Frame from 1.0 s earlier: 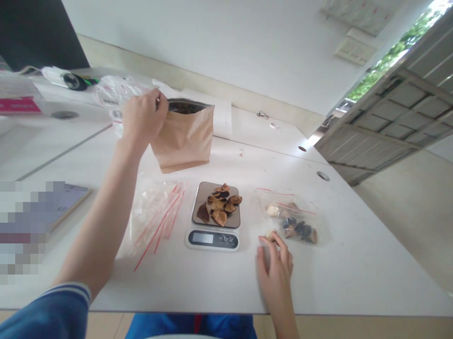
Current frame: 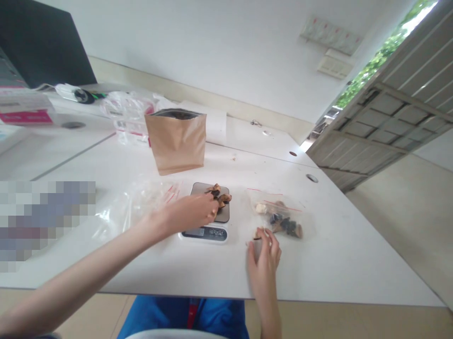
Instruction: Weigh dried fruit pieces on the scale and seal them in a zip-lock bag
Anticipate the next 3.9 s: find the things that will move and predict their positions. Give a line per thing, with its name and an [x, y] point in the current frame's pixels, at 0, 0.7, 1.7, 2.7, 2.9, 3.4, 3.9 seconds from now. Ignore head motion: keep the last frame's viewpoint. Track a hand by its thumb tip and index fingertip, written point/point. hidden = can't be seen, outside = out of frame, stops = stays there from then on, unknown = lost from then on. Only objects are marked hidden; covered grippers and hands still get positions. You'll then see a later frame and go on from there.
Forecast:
dark and tan dried fruit wedge: [214, 210] [173, 214] [283, 268] [273, 261] [272, 261] [275, 263] [281, 247]
curled tan dried fruit piece: [259, 234] [226, 221] [209, 209] [205, 205] stops
left hand: [215, 201]/[212, 206] [161, 226]/[165, 213] [214, 229]/[222, 222] [143, 220]/[146, 208] [142, 220]/[147, 208] [143, 221]/[142, 214] [152, 228]/[146, 230]
right hand: [252, 241]/[257, 229] [228, 221]/[225, 219] [273, 260]/[278, 255] [266, 256]/[267, 247] [266, 256]/[267, 248] [270, 253]/[266, 247] [239, 241]/[234, 238]

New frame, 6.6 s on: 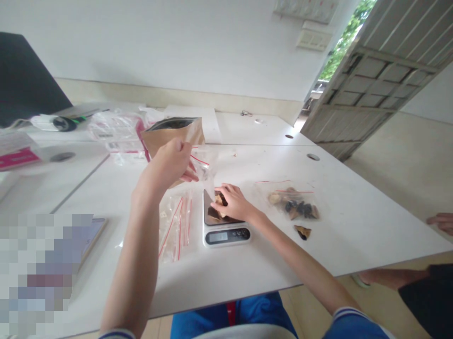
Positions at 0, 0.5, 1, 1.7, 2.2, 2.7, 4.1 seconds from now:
clear zip-lock bag with red strip: [202, 172] [204, 181] [207, 185] [202, 165] [200, 159] [201, 182] [251, 173]
bunch of dried fruit pieces: [221, 202] [228, 192] [232, 144] [204, 171] [202, 165] [199, 186] [242, 173]
pale dried fruit piece: hidden [227, 208] [227, 208] [227, 208] [233, 184] [240, 159] hidden
dark brown dried fruit sliver: [209, 213] [209, 213] [209, 213] [209, 213] [206, 209] [234, 155] hidden
left hand: [188, 149]/[188, 154] [193, 157]/[194, 166] [196, 158]/[195, 165] [185, 141]/[187, 149] [178, 134]/[179, 144] [196, 152]/[194, 160] [234, 163]/[239, 171]
right hand: [212, 204]/[213, 192] [220, 197]/[222, 193] [225, 132]/[225, 138] [233, 143]/[226, 146] [210, 212]/[204, 208] [236, 166]/[233, 165] [254, 176]/[267, 167]

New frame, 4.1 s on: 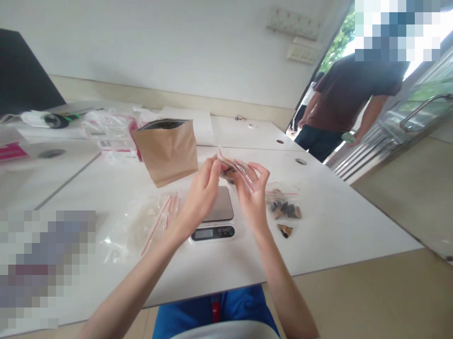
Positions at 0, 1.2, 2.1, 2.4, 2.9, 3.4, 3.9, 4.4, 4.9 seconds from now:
clear zip-lock bag with red strip: [233, 171] [211, 215] [212, 231] [210, 230] [218, 232] [212, 228] [214, 226] [214, 231] [212, 232]
bunch of dried fruit pieces: [229, 172] [209, 217] [212, 237] [207, 235] [218, 239] [211, 232] [214, 230] [215, 235] [211, 235]
pale dried fruit piece: hidden [202, 211] [215, 219] [220, 220] [227, 222] hidden hidden hidden hidden
left hand: [217, 161]/[223, 170] [189, 208]/[192, 200] [184, 207]/[187, 209] [176, 210]/[180, 207] [194, 214]/[197, 217] [183, 211]/[185, 214] [182, 211]/[187, 217] [195, 217]/[196, 221] [193, 218]/[189, 214]
right hand: [235, 174]/[248, 167] [240, 204]/[222, 200] [247, 204]/[237, 217] [243, 206]/[237, 221] [260, 204]/[245, 215] [244, 205]/[235, 213] [245, 206]/[237, 213] [241, 210]/[238, 215] [232, 213]/[227, 209]

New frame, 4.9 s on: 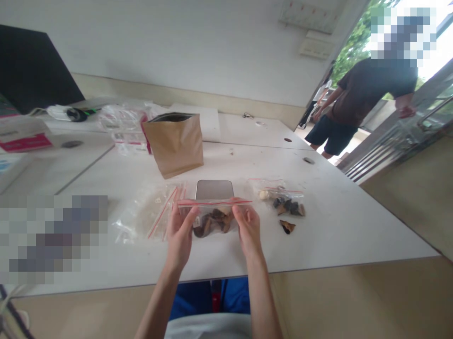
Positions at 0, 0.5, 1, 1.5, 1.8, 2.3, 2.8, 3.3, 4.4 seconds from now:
clear zip-lock bag with red strip: [214, 220] [214, 220] [212, 223] [212, 223] [214, 225] [215, 219] [276, 208] [277, 195] [283, 200]
bunch of dried fruit pieces: [213, 223] [215, 222] [212, 225] [213, 225] [213, 228] [217, 223] [276, 214] [278, 200] [282, 204]
dark and tan dried fruit wedge: [287, 227] [287, 227] [287, 227] [287, 227] [287, 227] [287, 227] [287, 227] [287, 227] [223, 191]
left hand: [197, 205]/[193, 202] [202, 205]/[200, 208] [207, 211]/[207, 209] [206, 210]/[205, 212] [211, 211]/[210, 211] [212, 207]/[211, 210] [205, 201]/[214, 205] [203, 199]/[209, 207] [173, 124]/[161, 117]
right hand: [233, 204]/[230, 200] [233, 205]/[230, 206] [227, 208]/[222, 208] [225, 209]/[224, 213] [220, 212]/[218, 210] [219, 206]/[218, 211] [281, 190]/[282, 192] [283, 181]/[294, 179] [217, 195]/[215, 191]

